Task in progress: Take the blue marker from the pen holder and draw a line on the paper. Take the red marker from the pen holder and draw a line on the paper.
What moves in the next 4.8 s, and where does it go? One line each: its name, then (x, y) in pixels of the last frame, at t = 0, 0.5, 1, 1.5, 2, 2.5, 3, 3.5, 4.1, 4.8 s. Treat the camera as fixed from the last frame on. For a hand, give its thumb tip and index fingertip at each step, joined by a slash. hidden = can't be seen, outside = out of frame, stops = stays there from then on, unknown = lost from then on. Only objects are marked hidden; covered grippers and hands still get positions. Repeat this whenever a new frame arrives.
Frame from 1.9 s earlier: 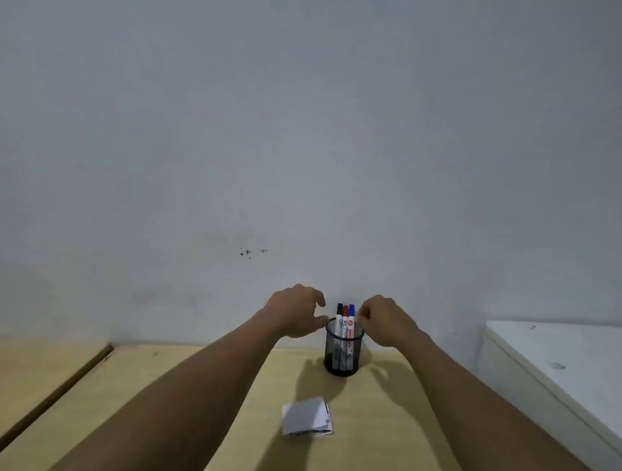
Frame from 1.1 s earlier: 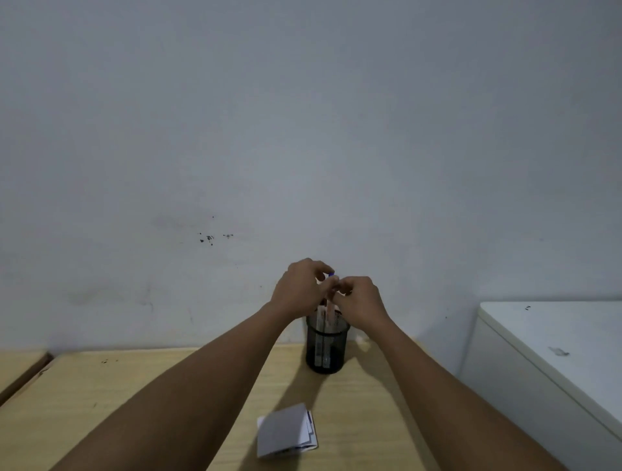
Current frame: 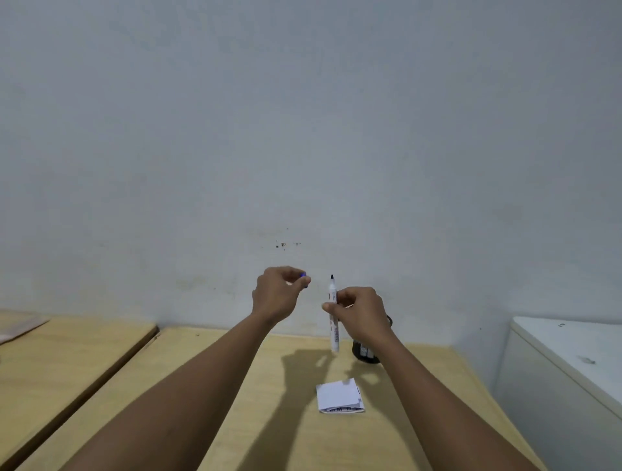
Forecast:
blue marker: (333, 314) (341, 351) (349, 334) (343, 350) (337, 355) (335, 358) (361, 339) (368, 328) (377, 314) (393, 290)
blue marker cap: (303, 275) (300, 362) (300, 364) (300, 366) (300, 366) (300, 366) (300, 366) (309, 358) (344, 329) (396, 273)
left hand: (311, 277)/(308, 279) (302, 362)/(300, 362) (323, 391)/(309, 386) (325, 394)/(318, 387) (324, 399)/(315, 393) (323, 400)/(312, 393) (324, 395)/(308, 384) (313, 356)/(312, 358) (345, 333)/(345, 328) (371, 280)/(370, 272)
right hand: (325, 303)/(333, 309) (333, 340)/(346, 318) (346, 338)/(343, 323) (326, 356)/(327, 366) (320, 364)/(323, 369) (320, 367)/(323, 369) (346, 339)/(342, 352) (348, 329)/(348, 342) (351, 311)/(350, 328) (387, 291)/(392, 277)

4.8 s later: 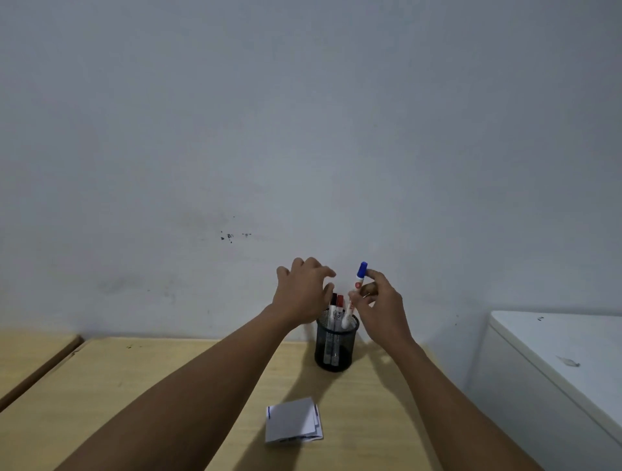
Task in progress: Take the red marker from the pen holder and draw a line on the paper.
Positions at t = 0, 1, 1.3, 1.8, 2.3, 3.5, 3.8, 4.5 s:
blue marker: (355, 296) (341, 321) (328, 340) stops
red marker: (337, 328) (337, 328) (334, 318) (301, 291) (284, 350) (306, 384) (296, 381) (293, 383)
blue marker cap: (363, 269) (343, 300) stops
red marker cap: (340, 301) hidden hidden (269, 278) (252, 330) (242, 385) (239, 397) (239, 397)
left hand: (333, 279)/(333, 269) (337, 292)/(337, 290) (335, 285)/(333, 279) (267, 267)/(269, 273) (250, 319)/(255, 322) (245, 393)/(236, 375) (270, 423)/(268, 413) (269, 427)/(264, 421)
right hand: (352, 291)/(358, 274) (349, 303)/(343, 291) (354, 297)/(351, 280) (323, 297)/(322, 294) (278, 332)/(276, 331) (287, 383)/(298, 379) (280, 382)/(280, 393) (277, 382)/(277, 400)

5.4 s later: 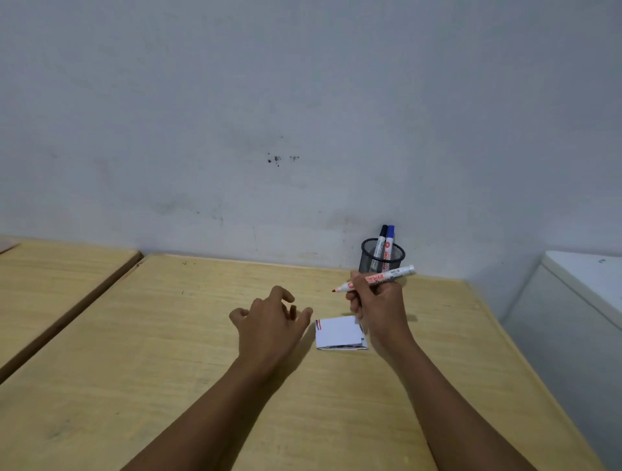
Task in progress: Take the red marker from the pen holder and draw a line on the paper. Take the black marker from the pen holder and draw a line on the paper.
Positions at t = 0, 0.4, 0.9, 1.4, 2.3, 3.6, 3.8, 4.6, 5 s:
red marker: (374, 279) (384, 258) (404, 225) (412, 208) (408, 218) (390, 254) stops
black marker: (379, 250) (379, 250) (379, 250) (379, 250) (379, 250) (393, 193) (387, 210) (362, 278) (363, 299)
red marker cap: (293, 310) (315, 281) (351, 242) (366, 222) (419, 192) (392, 232) stops
black marker cap: (384, 230) (384, 230) (384, 230) (384, 230) (384, 230) (351, 186) (335, 207) (310, 260) (304, 281)
left hand: (307, 303)/(295, 301) (315, 274)/(313, 278) (345, 241)/(353, 238) (369, 222)/(369, 214) (380, 224)/(371, 215) (355, 181)/(356, 186) (340, 202)/(341, 208) (312, 245)/(318, 256) (305, 265)/(307, 273)
right hand: (352, 271)/(347, 287) (363, 249)/(357, 267) (379, 214)/(367, 240) (396, 190)/(379, 230) (408, 211)/(419, 182) (402, 195)/(392, 208) (389, 209)/(382, 208) (337, 272)/(335, 255) (342, 299)/(337, 284)

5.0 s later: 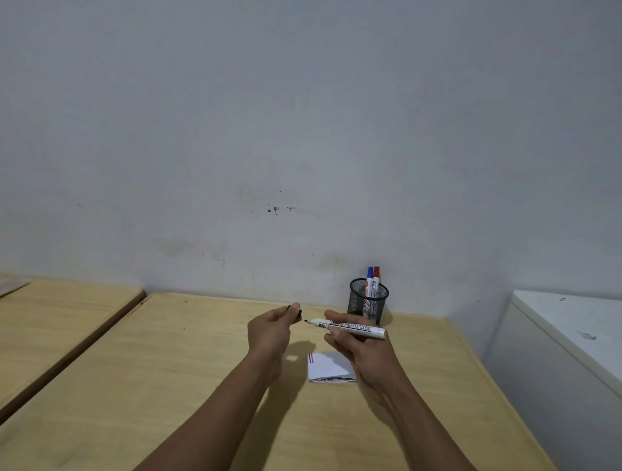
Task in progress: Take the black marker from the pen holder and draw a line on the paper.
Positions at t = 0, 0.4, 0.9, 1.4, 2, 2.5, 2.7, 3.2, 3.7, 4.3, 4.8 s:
black marker: (347, 328) (359, 332) (340, 329) (345, 333) (344, 332) (343, 333) (346, 333) (362, 307) (367, 294) (371, 266) (357, 250)
black marker cap: (297, 315) (289, 339) (291, 339) (291, 339) (291, 339) (291, 339) (291, 339) (291, 339) (312, 310) (334, 289) (330, 261)
left hand: (299, 301)/(300, 308) (292, 335)/(289, 320) (316, 363)/(309, 359) (315, 366)/(306, 360) (315, 366)/(307, 361) (314, 367)/(306, 363) (314, 366)/(306, 361) (303, 334)/(287, 321) (310, 313)/(313, 309) (333, 283)/(340, 291) (337, 261)/(338, 257)
right hand: (331, 331)/(327, 317) (340, 335)/(342, 328) (319, 331)/(318, 342) (323, 330)/(324, 352) (322, 332)/(321, 353) (321, 335)/(323, 358) (324, 333)/(325, 354) (341, 302)/(338, 318) (346, 290)/(341, 306) (350, 262)/(342, 284) (368, 241)/(361, 268)

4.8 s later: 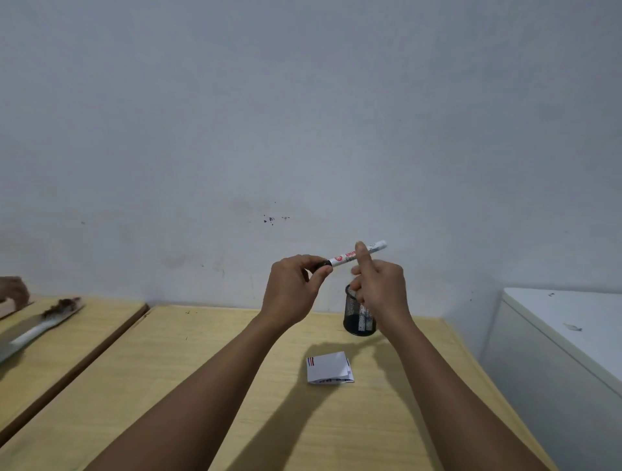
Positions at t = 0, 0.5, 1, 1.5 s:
black marker: (350, 255) (374, 248) (376, 270) (368, 298)
black marker cap: (322, 265) (377, 227) (376, 253) (369, 274)
left hand: (328, 265)/(330, 262) (356, 250)/(350, 232) (365, 303)/(357, 278) (363, 302)/(353, 285)
right hand: (356, 245)/(352, 271) (373, 243)/(374, 240) (377, 268)/(373, 247) (372, 283)/(368, 267)

